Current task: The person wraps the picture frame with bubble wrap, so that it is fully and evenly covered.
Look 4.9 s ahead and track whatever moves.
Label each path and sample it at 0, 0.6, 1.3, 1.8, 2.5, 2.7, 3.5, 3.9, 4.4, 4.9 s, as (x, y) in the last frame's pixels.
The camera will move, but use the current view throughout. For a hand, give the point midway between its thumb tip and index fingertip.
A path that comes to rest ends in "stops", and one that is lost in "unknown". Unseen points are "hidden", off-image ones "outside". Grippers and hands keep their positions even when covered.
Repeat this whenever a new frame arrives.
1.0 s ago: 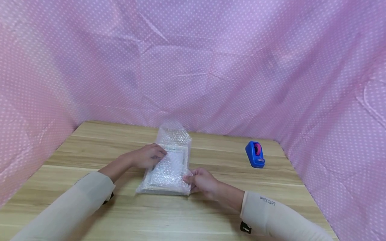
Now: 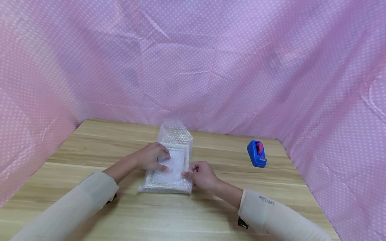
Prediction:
right hand: (184, 177) (181, 173) (182, 167) (180, 167) (180, 167) (181, 166) (192, 139) (190, 133) (182, 134) (182, 137)

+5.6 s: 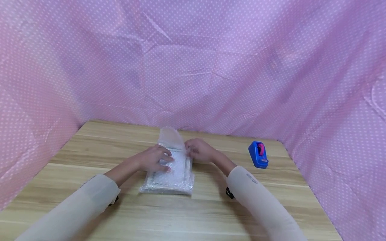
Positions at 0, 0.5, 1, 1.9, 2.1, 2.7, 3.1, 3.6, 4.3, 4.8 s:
left hand: (169, 167) (169, 167) (169, 167) (155, 139) (158, 138) (153, 144) (153, 143) (159, 151) (162, 168) (161, 171)
right hand: (183, 154) (181, 159) (179, 164) (179, 165) (178, 165) (177, 163) (176, 165) (176, 162) (177, 166) (177, 168)

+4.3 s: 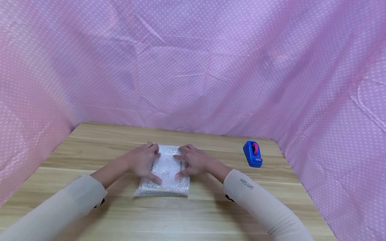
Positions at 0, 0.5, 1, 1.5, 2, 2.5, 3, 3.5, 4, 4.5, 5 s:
left hand: (158, 169) (156, 173) (159, 172) (162, 172) (163, 177) stops
right hand: (172, 167) (173, 169) (173, 170) (173, 170) (173, 170) (173, 170) (175, 165) (195, 152) (224, 148) (249, 151) (257, 157)

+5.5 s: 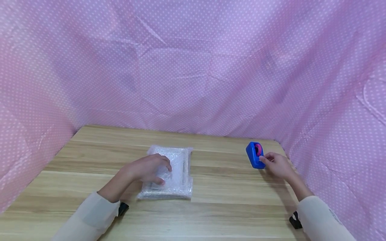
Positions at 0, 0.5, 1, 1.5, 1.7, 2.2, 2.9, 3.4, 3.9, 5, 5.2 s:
right hand: (261, 160) (262, 161) (262, 160) (263, 159) (263, 160) (265, 159) (261, 163) (261, 164) (261, 166) stops

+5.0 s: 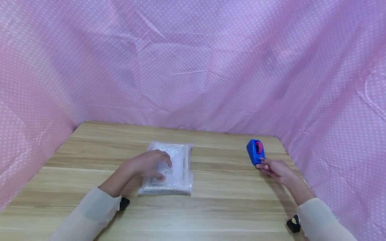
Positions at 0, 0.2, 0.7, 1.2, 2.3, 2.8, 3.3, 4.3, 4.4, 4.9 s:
piece of clear tape: (263, 161) (263, 161) (261, 161) (253, 162) (208, 151) (190, 152) (178, 158) (176, 164) stops
right hand: (261, 164) (261, 164) (260, 165) (252, 166) (209, 155) (191, 157) (178, 162) (176, 169) stops

